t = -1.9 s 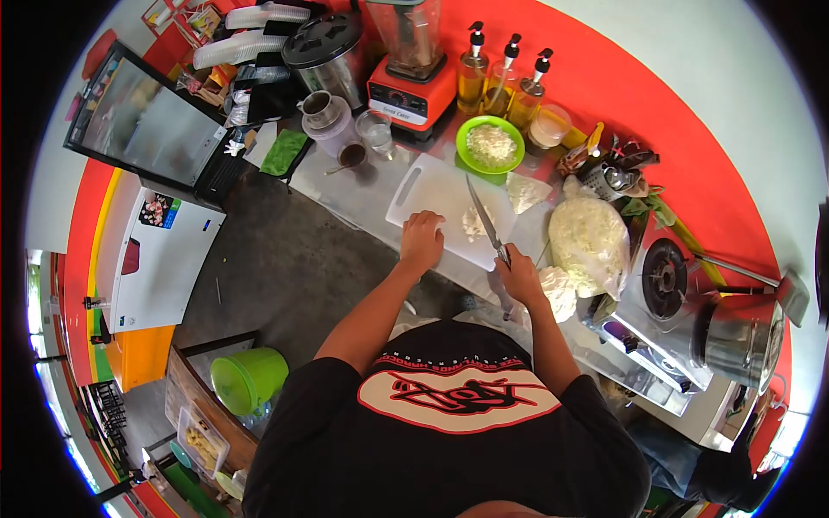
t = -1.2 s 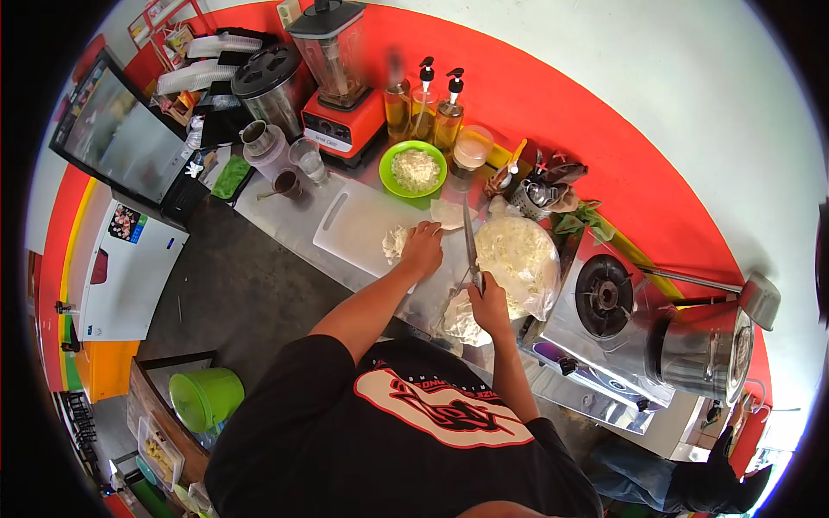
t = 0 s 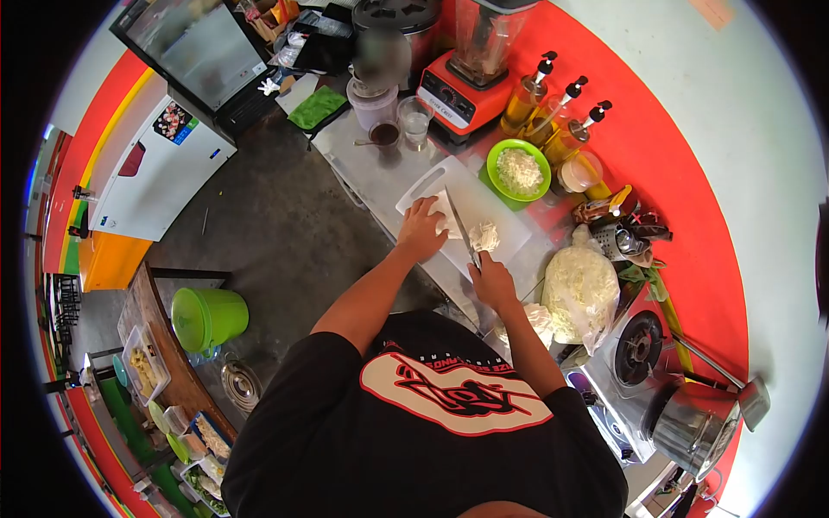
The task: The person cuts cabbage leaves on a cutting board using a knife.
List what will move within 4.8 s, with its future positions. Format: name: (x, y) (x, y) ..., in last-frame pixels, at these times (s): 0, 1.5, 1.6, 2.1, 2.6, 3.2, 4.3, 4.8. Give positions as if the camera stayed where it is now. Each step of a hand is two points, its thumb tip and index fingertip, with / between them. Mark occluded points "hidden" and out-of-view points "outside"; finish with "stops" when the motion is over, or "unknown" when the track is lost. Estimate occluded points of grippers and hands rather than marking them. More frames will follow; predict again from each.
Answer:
kitchen knife: (462, 231) (458, 240) (457, 236) (446, 206) (451, 219) (451, 231) (443, 236) (432, 204)
left hand: (443, 227)/(444, 209) (444, 231)/(437, 204) (444, 231)/(438, 204) (443, 232)/(436, 203) (439, 221)/(433, 197) (440, 222)/(433, 199) (426, 217)/(427, 210) (426, 214)/(426, 202)
right hand: (470, 263)/(480, 258) (467, 269)/(473, 263) (467, 265)/(472, 258) (452, 231)/(460, 226) (455, 251)/(467, 249) (461, 257)/(466, 251) (453, 266)/(461, 260) (443, 232)/(452, 228)

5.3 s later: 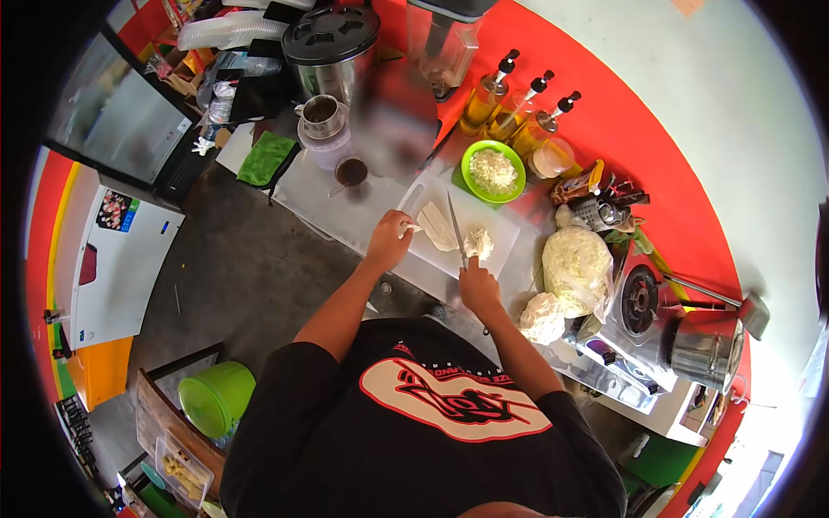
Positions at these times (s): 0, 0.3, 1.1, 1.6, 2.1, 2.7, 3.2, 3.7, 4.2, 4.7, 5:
kitchen knife: (457, 233) (457, 238) (457, 253) (479, 255) (465, 253) (461, 261) (462, 251) stops
pale cabbage leaf piece: (434, 227) (414, 217) (421, 215) (423, 215) (422, 222) stops
left hand: (410, 225)/(410, 219) (398, 225)/(396, 220) (441, 242)/(441, 234) (458, 240)/(462, 225) (455, 253)/(462, 245) stops

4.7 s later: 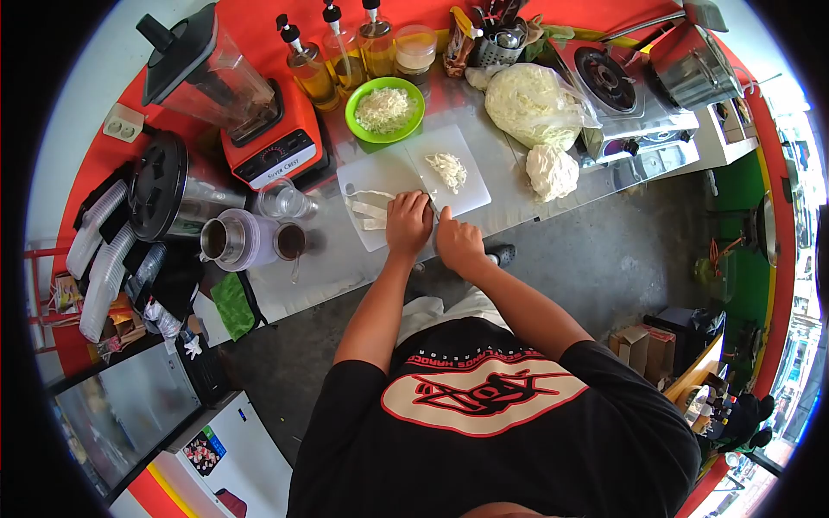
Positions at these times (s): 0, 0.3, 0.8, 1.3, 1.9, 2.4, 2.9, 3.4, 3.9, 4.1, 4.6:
kitchen knife: (430, 197) (427, 194) (425, 187) (424, 189) (424, 193) (422, 187) (420, 188) (419, 189) (419, 191) (415, 185) (421, 194)

